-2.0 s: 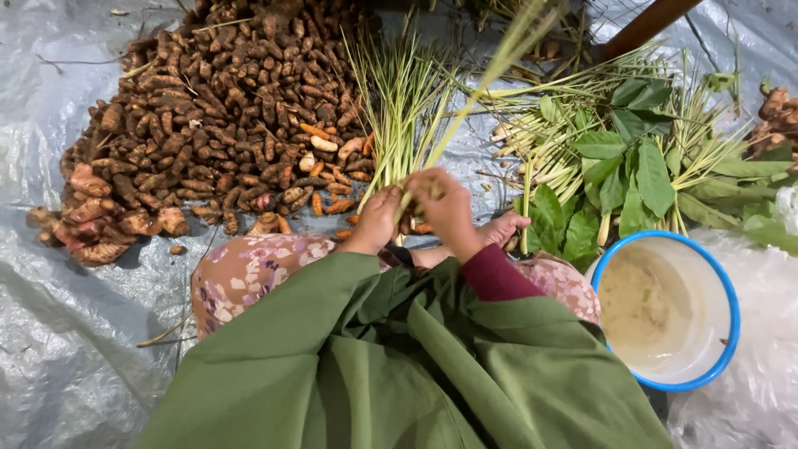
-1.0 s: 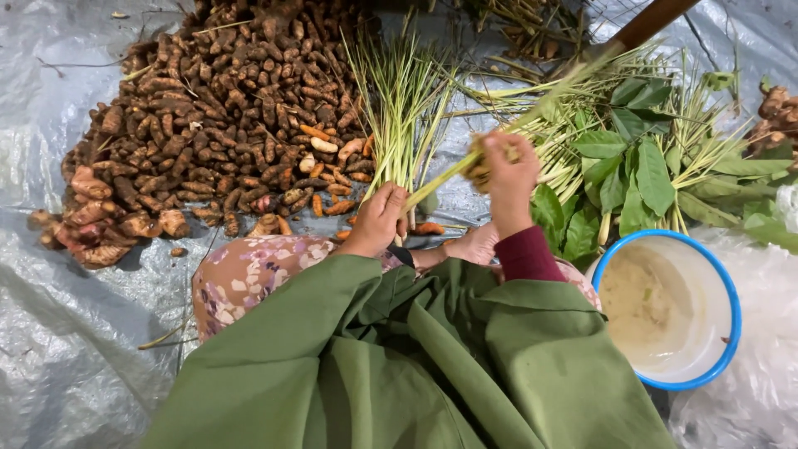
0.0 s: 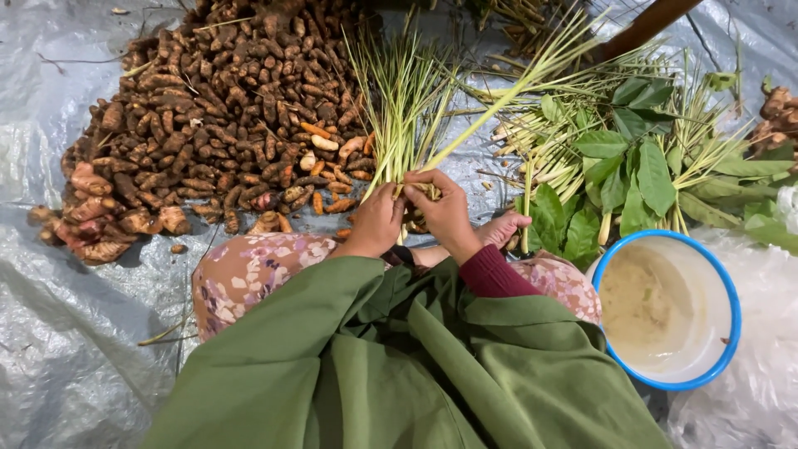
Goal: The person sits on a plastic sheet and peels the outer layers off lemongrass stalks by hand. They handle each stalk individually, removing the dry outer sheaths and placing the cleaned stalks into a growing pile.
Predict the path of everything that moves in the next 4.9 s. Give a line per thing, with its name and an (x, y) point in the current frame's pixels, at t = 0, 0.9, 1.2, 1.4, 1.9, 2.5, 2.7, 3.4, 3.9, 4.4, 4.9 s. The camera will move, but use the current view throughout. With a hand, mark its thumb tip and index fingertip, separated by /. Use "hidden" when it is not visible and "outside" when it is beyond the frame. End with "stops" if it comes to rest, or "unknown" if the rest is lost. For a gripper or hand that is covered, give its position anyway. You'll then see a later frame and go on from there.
bunch of peeled lemongrass sheaths: (420, 200) (433, 187) (458, 172) (452, 175) (431, 193) (498, 154) (439, 179) (516, 199) (541, 146) (462, 165) (451, 170)
pale green lemongrass stalk: (489, 114) (468, 100) (483, 115) (479, 111) (474, 109) (505, 143) (454, 106) (391, 137) hidden hidden hidden
thin lemongrass stalk: hidden hidden hidden hidden hidden hidden hidden hidden (554, 133) (480, 125) (476, 119)
left hand: (402, 194)/(402, 190) (407, 191)/(407, 211) (419, 204)/(416, 215) (423, 204)/(410, 211) (410, 190)/(410, 217) (428, 238)/(432, 216) (421, 224)/(419, 201) (401, 222)/(381, 203) (422, 201)/(426, 188) (426, 207)/(420, 220) (417, 201)/(411, 220)
right hand: (407, 186)/(410, 173) (421, 169)/(428, 155) (449, 152)/(456, 140) (437, 160)/(445, 147) (417, 174)/(423, 160) (498, 134)/(507, 126) (425, 166)/(435, 151) (510, 185)/(519, 182) (558, 123)/(564, 117) (464, 146)/(468, 135) (439, 160)/(441, 145)

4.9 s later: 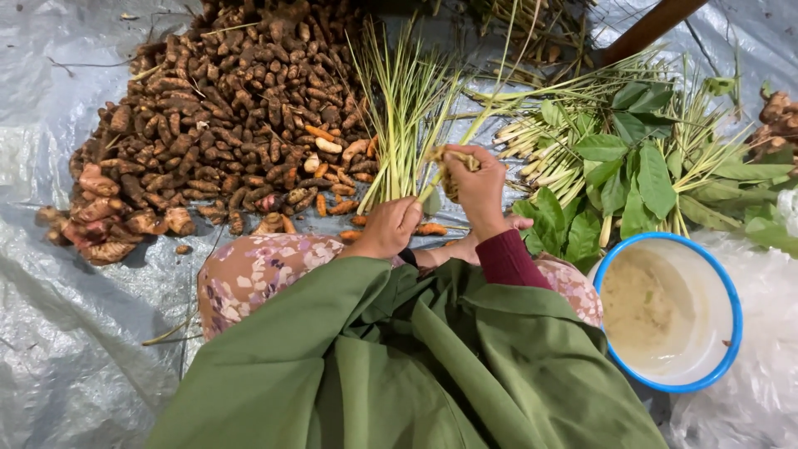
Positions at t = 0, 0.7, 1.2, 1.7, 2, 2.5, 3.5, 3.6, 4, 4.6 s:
bunch of peeled lemongrass sheaths: (453, 173) (433, 185) (502, 154) (436, 187) (424, 192) (455, 171) (425, 196) (410, 204) (432, 182) (535, 157)
thin lemongrass stalk: (478, 123) (461, 118) (500, 153) (455, 129) (440, 122) (470, 132) (445, 122) (440, 122) (444, 118) (430, 113)
left hand: (418, 204)/(412, 222) (412, 201)/(410, 228) (426, 222)/(434, 226) (408, 194)/(406, 193) (404, 191)/(401, 193) (420, 202)/(412, 201) (405, 193)/(409, 200) (398, 190)/(405, 201) (419, 209)/(421, 223) (415, 199)/(416, 205)
right hand: (440, 163)/(442, 148) (420, 177)/(426, 162) (507, 132)/(519, 123) (428, 168)/(433, 159) (409, 181)/(414, 167) (448, 153)/(453, 146) (413, 179)/(416, 167) (405, 185)/(406, 170) (426, 167)/(429, 159) (555, 139)/(566, 130)

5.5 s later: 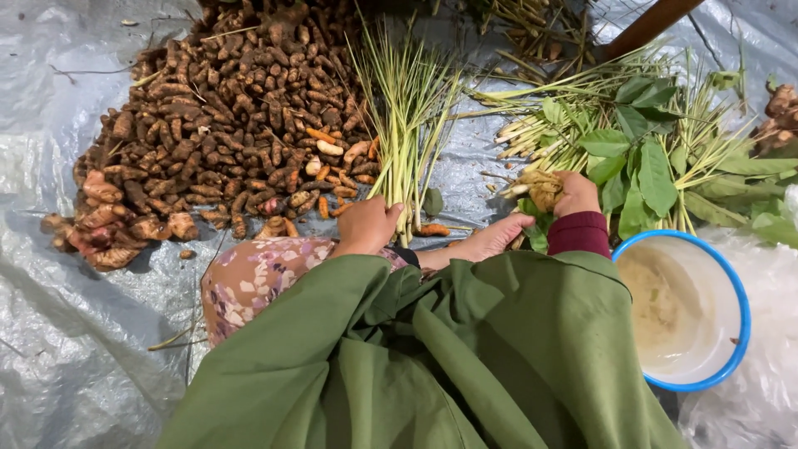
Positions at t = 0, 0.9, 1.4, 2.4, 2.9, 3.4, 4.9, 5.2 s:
bunch of peeled lemongrass sheaths: (541, 190) (518, 172) (492, 180) (413, 192) (430, 190) (422, 192) (421, 196) (465, 161)
long leafy lemongrass stalk: hidden (554, 137) (482, 128) (452, 107) (461, 115) (454, 107) (459, 110) (491, 124)
thick lemongrass stalk with dry sheath: hidden hidden (523, 130) (532, 146) stops
left hand: (402, 212)/(383, 226) (426, 198)/(432, 194) (413, 201)/(417, 210) (390, 191)/(400, 215) (399, 194)/(406, 217) (397, 185)/(403, 212) (403, 197)/(393, 220) (414, 212)/(404, 231)
right hand: (552, 172)/(558, 178) (525, 147)/(514, 152) (496, 158)/(502, 151) (408, 184)/(403, 168) (431, 161)/(419, 149) (413, 174)/(412, 162) (409, 172)/(414, 154) (474, 134)/(482, 132)

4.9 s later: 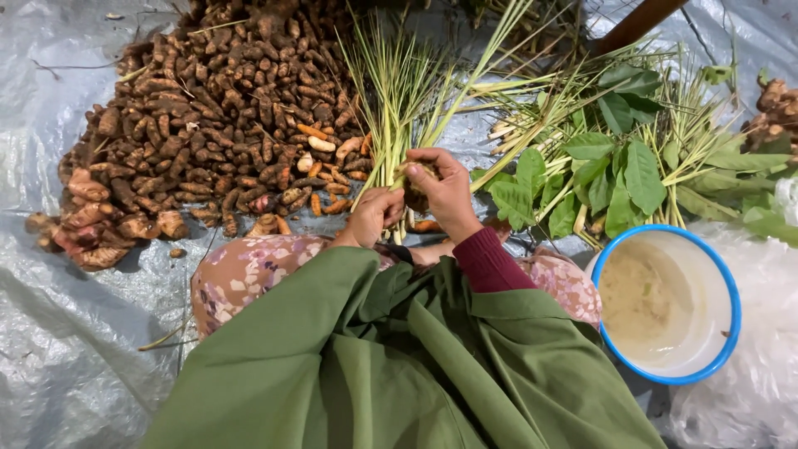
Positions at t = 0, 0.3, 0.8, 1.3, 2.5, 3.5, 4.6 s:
bunch of peeled lemongrass sheaths: (419, 190) (463, 155) (455, 161) (409, 205) (397, 229) (474, 207) (470, 163)
long leafy lemongrass stalk: (456, 102) (489, 117) (488, 120) (447, 98) (391, 106) (388, 120) hidden
thick lemongrass stalk with dry sheath: (530, 137) (530, 137) (530, 137) (530, 137) (530, 137) (530, 134) (480, 119)
left hand: (400, 191)/(390, 214) (411, 205)/(401, 225) (404, 191)/(407, 212) (380, 174)/(391, 214) (390, 178)/(392, 186) (393, 180)/(376, 162) (422, 213)/(426, 186)
right hand: (406, 165)/(411, 146) (472, 127)/(480, 125) (471, 137)/(486, 128) (399, 179)/(397, 166) (387, 210)/(388, 208) (470, 187)/(473, 187) (468, 134)/(481, 106)

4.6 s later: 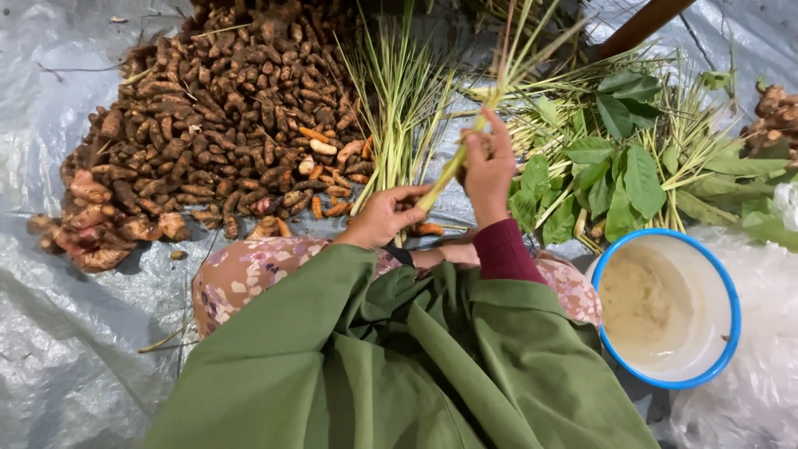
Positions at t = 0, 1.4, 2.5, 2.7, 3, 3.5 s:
bunch of peeled lemongrass sheaths: (471, 165) (459, 175) (466, 168) (429, 198) (413, 214) (407, 243)
thick lemongrass stalk with dry sheath: (481, 121) (481, 123) (481, 120) (444, 112) (431, 109) (377, 119)
left hand: (424, 214)/(428, 187) (406, 199)/(413, 192) (416, 207)/(416, 215) (402, 191)/(407, 206) (385, 178)/(389, 192) (388, 174)/(394, 181)
right hand: (470, 136)/(483, 108) (462, 140)/(458, 138) (466, 134)/(467, 143) (412, 166)/(416, 174) (399, 190)/(411, 198) (375, 228)/(391, 235)

